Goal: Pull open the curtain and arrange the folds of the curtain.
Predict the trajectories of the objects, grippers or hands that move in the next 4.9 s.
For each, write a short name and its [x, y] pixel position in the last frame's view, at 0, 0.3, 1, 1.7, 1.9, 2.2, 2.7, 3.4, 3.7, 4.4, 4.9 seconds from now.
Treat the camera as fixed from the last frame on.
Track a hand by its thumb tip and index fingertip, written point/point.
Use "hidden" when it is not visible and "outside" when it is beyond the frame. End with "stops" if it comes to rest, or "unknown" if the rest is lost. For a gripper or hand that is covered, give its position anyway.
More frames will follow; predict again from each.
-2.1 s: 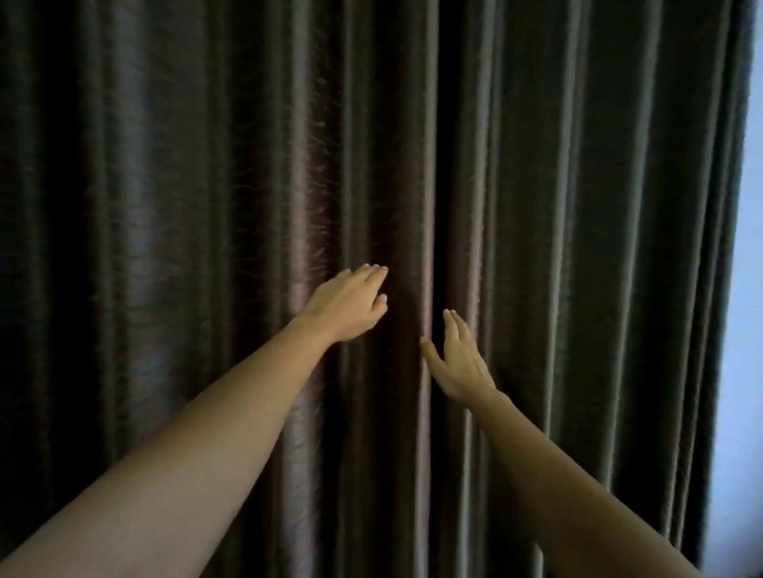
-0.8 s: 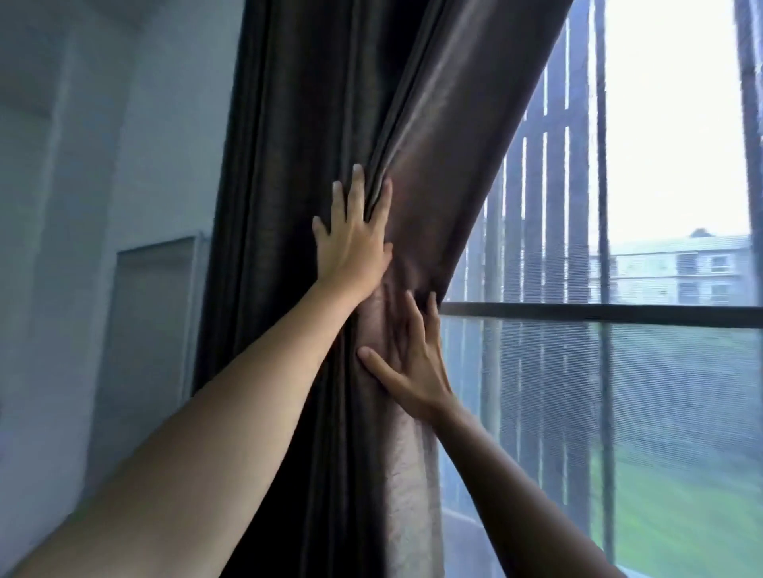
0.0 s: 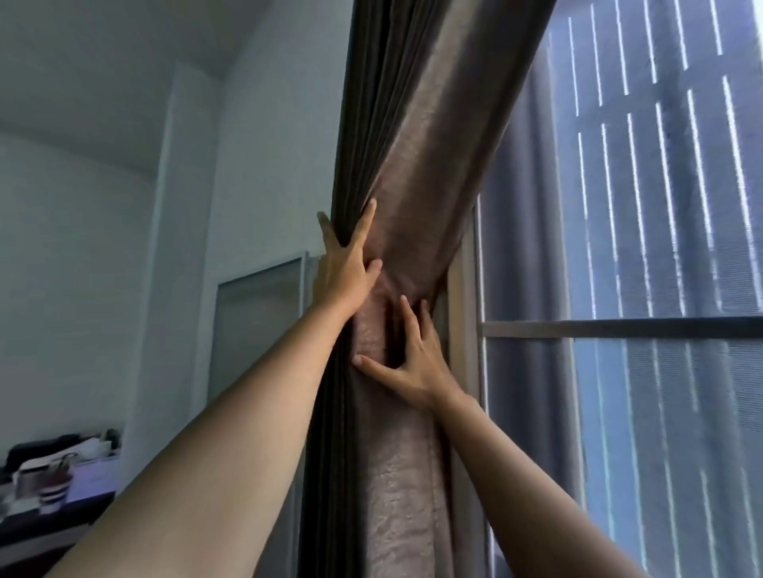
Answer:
brown pleated curtain panel: [399, 268] [369, 278] [433, 305] hidden hidden hidden hidden hidden hidden hidden hidden
left hand: [375, 266]/[367, 204] [344, 285]/[335, 228] [434, 272]/[419, 229] unknown
right hand: [355, 361]/[403, 294] [327, 366]/[373, 310] [454, 397]/[496, 322] unknown

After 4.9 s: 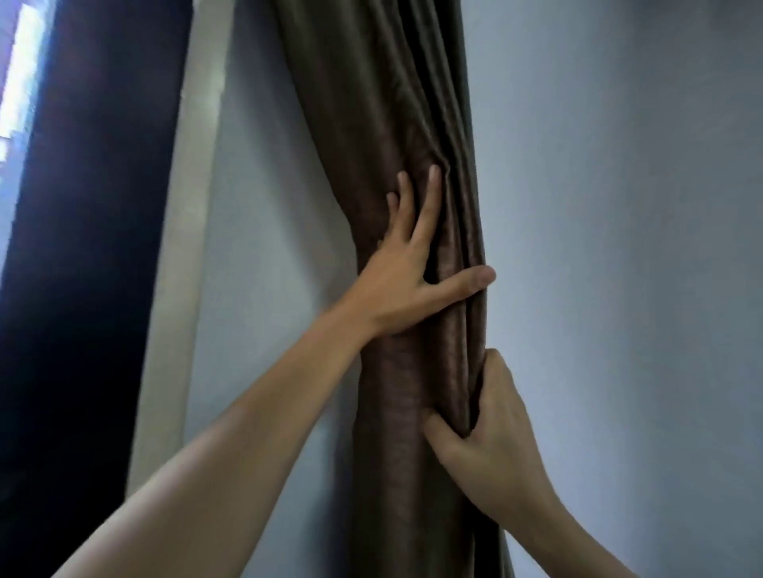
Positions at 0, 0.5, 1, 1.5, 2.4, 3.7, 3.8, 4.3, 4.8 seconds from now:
brown pleated curtain panel: [417, 274] [297, 347] hidden hidden outside outside outside outside outside
left hand: [488, 272]/[428, 169] [306, 284]/[221, 148] outside outside outside outside outside outside outside
right hand: [418, 409]/[447, 375] [329, 428]/[378, 297] [149, 278]/[282, 212] outside/[35, 95] outside unknown

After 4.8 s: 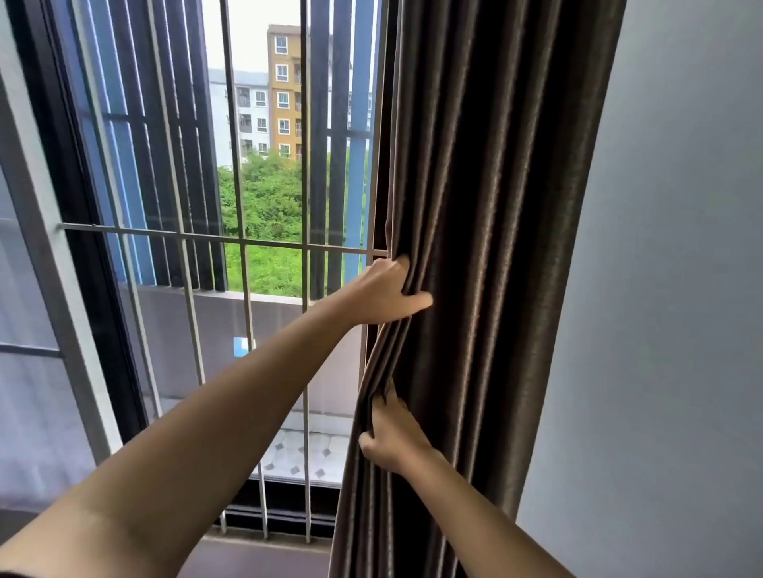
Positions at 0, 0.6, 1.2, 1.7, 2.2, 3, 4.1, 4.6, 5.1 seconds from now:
brown pleated curtain panel: [471, 286] [461, 308] [469, 294] [473, 285] [470, 287] [486, 286] [451, 272] [446, 263] [437, 256]
left hand: [426, 299]/[406, 289] [400, 294]/[366, 219] [409, 288]/[419, 263] [435, 298]/[421, 277] [413, 293]/[412, 275] [471, 299]/[445, 267] [467, 296]/[453, 276] [419, 293]/[438, 290] [410, 296]/[426, 289]
right hand: [364, 430]/[371, 391] [443, 270]/[443, 235] [415, 376]/[410, 340] [392, 389]/[395, 379] [456, 285]/[462, 252] [408, 417]/[411, 369] [434, 385]/[427, 334] [474, 278]/[459, 273] [477, 267]/[430, 271]

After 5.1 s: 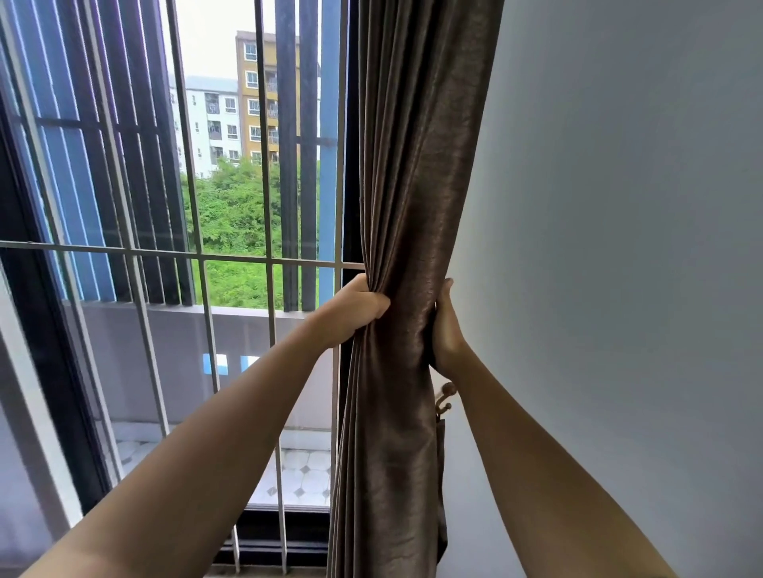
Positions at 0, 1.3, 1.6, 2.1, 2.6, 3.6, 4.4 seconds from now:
brown pleated curtain panel: [405, 268] [425, 315] [485, 322] [548, 338] [522, 340] [403, 320] [402, 302]
brown fabric curtain tieback: [442, 501] [442, 501] [437, 502] [433, 504] [372, 474] [399, 488] [456, 438]
left hand: [379, 311]/[395, 304] [440, 299]/[436, 306] [417, 351]/[415, 362] [438, 432]/[426, 430] [409, 430]/[399, 437] [400, 431]/[383, 450] [448, 416]/[443, 409]
right hand: [446, 279]/[400, 284] [391, 390]/[404, 367] [458, 394]/[463, 375] [520, 384]/[527, 359] [492, 381]/[500, 358] [375, 363]/[393, 338] [385, 325]/[383, 324]

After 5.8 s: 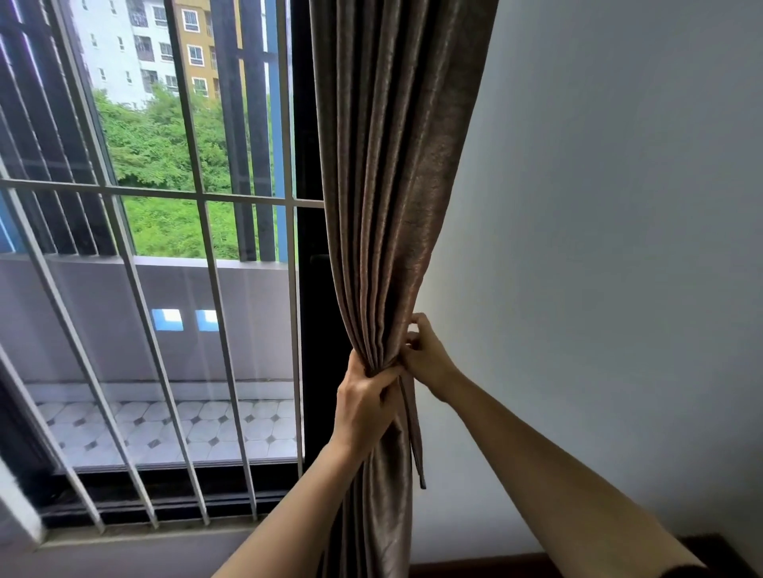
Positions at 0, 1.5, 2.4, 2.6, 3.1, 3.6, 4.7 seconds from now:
brown pleated curtain panel: [379, 256] [388, 268] [389, 271] [383, 264] [374, 267] [379, 268] [376, 262]
brown fabric curtain tieback: [405, 387] [375, 401] [381, 403] [377, 398] [370, 397] [370, 389] [399, 374]
left hand: [391, 380]/[398, 372] [373, 368]/[351, 364] [353, 361]/[348, 346] [354, 334]/[358, 327] [351, 342]/[348, 337] [333, 356]/[317, 356] [379, 355]/[373, 366]
right hand: [393, 342]/[394, 332] [378, 390]/[387, 343] [370, 390]/[380, 338] [369, 386]/[379, 332] [362, 383]/[375, 328] [361, 380]/[372, 350] [378, 390]/[381, 343]

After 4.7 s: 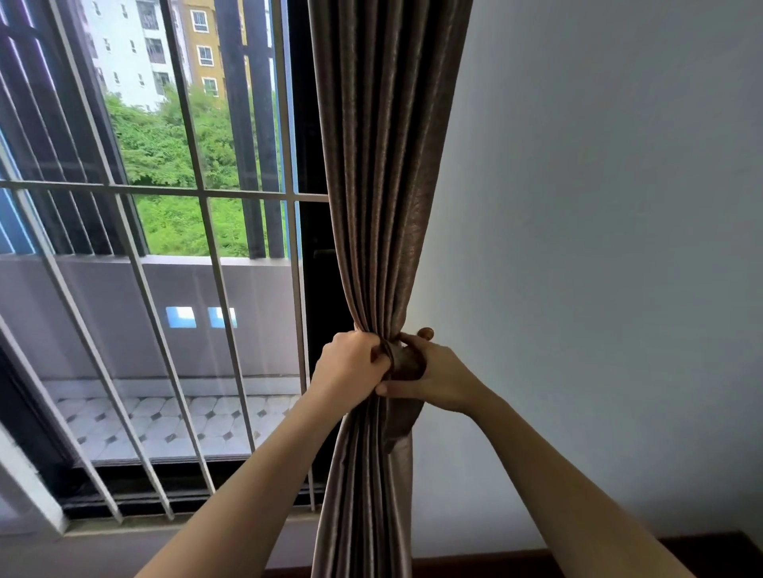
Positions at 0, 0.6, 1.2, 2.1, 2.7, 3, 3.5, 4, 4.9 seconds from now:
brown pleated curtain panel: [378, 256] [377, 255] [376, 274] [376, 281] [373, 282] [378, 289] [370, 301] [383, 306] [389, 308]
brown fabric curtain tieback: [403, 369] [396, 348] [401, 350] [398, 358] [389, 364] [384, 371] stops
left hand: [381, 350]/[376, 362] [395, 342]/[362, 316] [386, 348]/[370, 316] [386, 350]/[377, 309] [384, 351]/[374, 313] [369, 393]/[353, 355] [348, 429]/[334, 442] [362, 420]/[354, 424] [371, 414]/[358, 410]
right hand: [380, 386]/[384, 339] [431, 353]/[420, 353] [444, 345]/[437, 343] [425, 355]/[423, 346] [412, 360]/[418, 356] [426, 379]/[426, 377] [372, 419]/[372, 425] [418, 416]/[410, 402] [419, 402]/[420, 398]

